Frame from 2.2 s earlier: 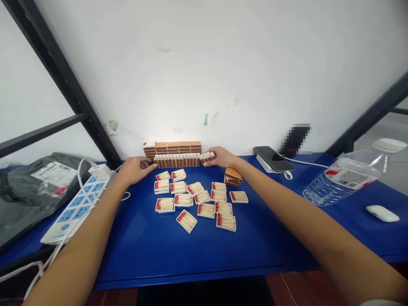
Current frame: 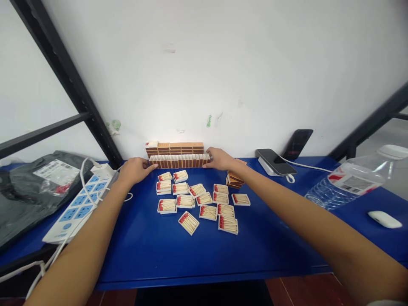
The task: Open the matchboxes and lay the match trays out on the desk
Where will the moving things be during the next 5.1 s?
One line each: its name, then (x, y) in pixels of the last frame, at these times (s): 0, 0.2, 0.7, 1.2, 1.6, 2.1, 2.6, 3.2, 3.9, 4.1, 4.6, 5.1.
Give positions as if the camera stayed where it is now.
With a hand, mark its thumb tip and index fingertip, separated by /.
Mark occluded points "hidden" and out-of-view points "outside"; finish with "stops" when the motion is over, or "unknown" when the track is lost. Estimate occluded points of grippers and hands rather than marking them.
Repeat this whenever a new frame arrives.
small bunch of matchbox sleeves: (235, 178) (235, 178) (235, 178) (235, 175) (230, 177) (216, 154) (212, 160) (213, 161) (212, 160) hidden hidden hidden
right hand: (204, 167)/(206, 156) (204, 168)/(210, 163) (202, 166)/(208, 162) (236, 188)/(235, 172) (234, 187)/(234, 183) (211, 161)/(211, 154) (209, 167)/(210, 155) (216, 171)/(214, 158) (210, 168)/(212, 159) (208, 167)/(209, 156) (202, 169)/(202, 159) (217, 169)/(220, 157)

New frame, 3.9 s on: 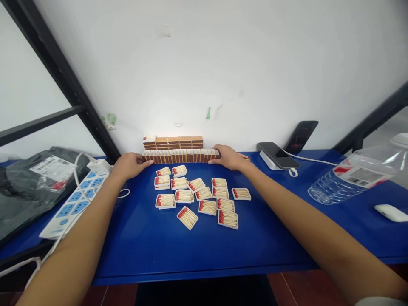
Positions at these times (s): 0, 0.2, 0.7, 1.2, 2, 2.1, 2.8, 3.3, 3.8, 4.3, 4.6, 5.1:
long row of matchbox sleeves: (180, 156) (181, 157) (179, 156) (182, 156) (185, 156) (186, 157) (188, 157) (188, 157) (188, 155) (188, 153) (188, 150) (188, 157)
left hand: (154, 162)/(143, 166) (154, 162)/(144, 165) (153, 162)/(143, 166) (153, 161)/(144, 165) (159, 163)/(149, 168) (160, 163)/(151, 167) (161, 159)/(146, 163) (163, 160)/(150, 166) (163, 160)/(151, 165) (162, 156)/(149, 163) (162, 155)/(149, 158) (164, 160)/(150, 165)
right hand: (209, 162)/(211, 154) (208, 162)/(208, 150) (202, 164)/(201, 154) (216, 164)/(219, 152) (215, 162)/(217, 148) (217, 162)/(218, 149) (218, 160)/(221, 149) (216, 161)/(219, 149) (217, 160)/(220, 148) (218, 160)/(220, 143) (220, 158)/(223, 137) (217, 163)/(219, 147)

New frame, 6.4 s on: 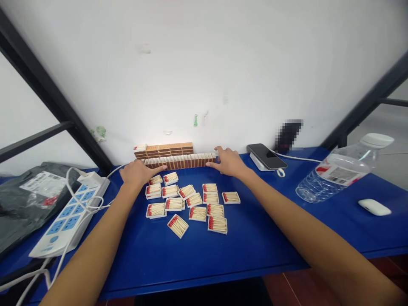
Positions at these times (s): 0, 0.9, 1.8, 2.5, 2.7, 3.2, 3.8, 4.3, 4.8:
orange matchbox sleeve: hidden hidden (194, 176) (197, 179) (197, 178) (216, 164) (212, 166) (205, 164) (208, 171)
white tray of matches: hidden hidden hidden (190, 187) (189, 186) (191, 177) (189, 181) (187, 185) (187, 185)
left hand: (165, 166)/(143, 171) (176, 173)/(168, 171) (192, 186)/(189, 175) (194, 188)/(191, 172) (194, 188)/(191, 177) (190, 179)/(187, 170) (187, 183)/(186, 176) (194, 181)/(192, 175) (195, 185)/(194, 177)

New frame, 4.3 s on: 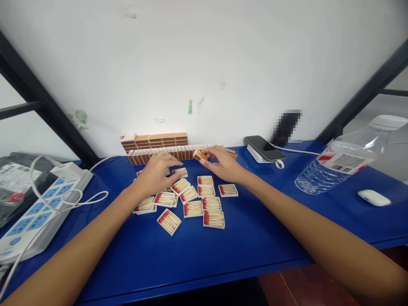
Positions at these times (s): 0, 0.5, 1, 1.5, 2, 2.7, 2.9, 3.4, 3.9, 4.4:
orange matchbox sleeve: (200, 156) (203, 164) hidden hidden hidden hidden hidden hidden (201, 164) (201, 164)
orange matchbox sleeve: (220, 168) (220, 168) (207, 164) (192, 168) (187, 171) (187, 170) (186, 172) (180, 173) (172, 166) (169, 164)
white tray of matches: hidden hidden hidden (182, 172) (186, 170) (192, 167) (194, 166) (194, 169) (208, 160) (221, 175)
left hand: (187, 173)/(185, 167) (188, 177)/(187, 169) (188, 176)/(186, 163) (188, 178)/(186, 165) (192, 180)/(189, 164) (193, 183)/(189, 167) (194, 185)/(189, 164) (186, 180)/(187, 166) (178, 173)/(175, 160) (174, 171)/(171, 158)
right hand: (202, 162)/(202, 158) (203, 171)/(204, 163) (207, 173)/(204, 163) (193, 178)/(189, 162) (192, 182)/(188, 172) (190, 187)/(188, 175) (190, 185)/(189, 171) (193, 178)/(191, 166) (214, 166)/(210, 159) (226, 174)/(217, 169)

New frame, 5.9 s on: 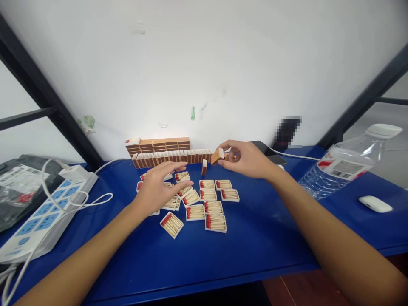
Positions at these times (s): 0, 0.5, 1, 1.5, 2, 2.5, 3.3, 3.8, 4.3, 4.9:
orange matchbox sleeve: (217, 156) (209, 167) stops
orange matchbox sleeve: hidden hidden (231, 158) (194, 173) (193, 176) (196, 173) (218, 161) (216, 167) stops
white tray of matches: hidden hidden hidden hidden (182, 177) (186, 175) (172, 155) (138, 170) (140, 176) (139, 175)
left hand: (192, 183)/(188, 164) (189, 179)/(187, 164) (187, 179)/(186, 166) (192, 184)/(190, 168) (186, 181)/(192, 167) (190, 182)/(187, 171) (170, 163)/(164, 157) (140, 172)/(133, 168) (138, 182)/(136, 175) (144, 165)/(132, 166)
right hand: (219, 163)/(217, 155) (213, 170)/(212, 159) (230, 161)/(236, 159) (195, 171)/(202, 166) (196, 165)/(197, 174) (200, 182)/(193, 168) (220, 171)/(220, 162) (215, 177)/(218, 167) (216, 177)/(217, 166) (229, 161)/(231, 157)

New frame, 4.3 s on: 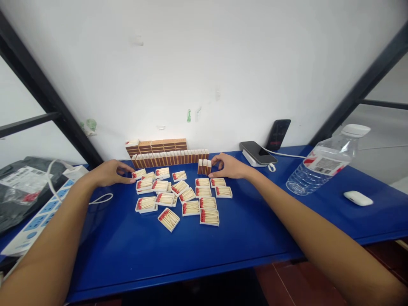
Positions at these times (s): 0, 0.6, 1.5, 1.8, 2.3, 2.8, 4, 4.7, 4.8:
orange matchbox sleeve: hidden (222, 158) (187, 173) (183, 171) (183, 171) (183, 174) (219, 152) (215, 166) (214, 167)
white tray of matches: hidden hidden hidden hidden (174, 176) (175, 178) (159, 167) (116, 194) (118, 194)
left hand: (138, 181)/(136, 175) (143, 166)/(132, 167) (187, 183)/(185, 172) (187, 182)/(183, 169) (184, 180)/(184, 168) (184, 182)/(187, 167) (160, 171)/(155, 164) (119, 196)/(113, 193) (120, 197)/(115, 194)
right hand: (211, 176)/(212, 165) (224, 161)/(226, 157) (192, 181)/(193, 168) (189, 178)/(192, 165) (188, 178)/(192, 168) (188, 173)/(187, 173) (219, 158)/(217, 151) (219, 174)/(215, 164) (217, 175)/(214, 165)

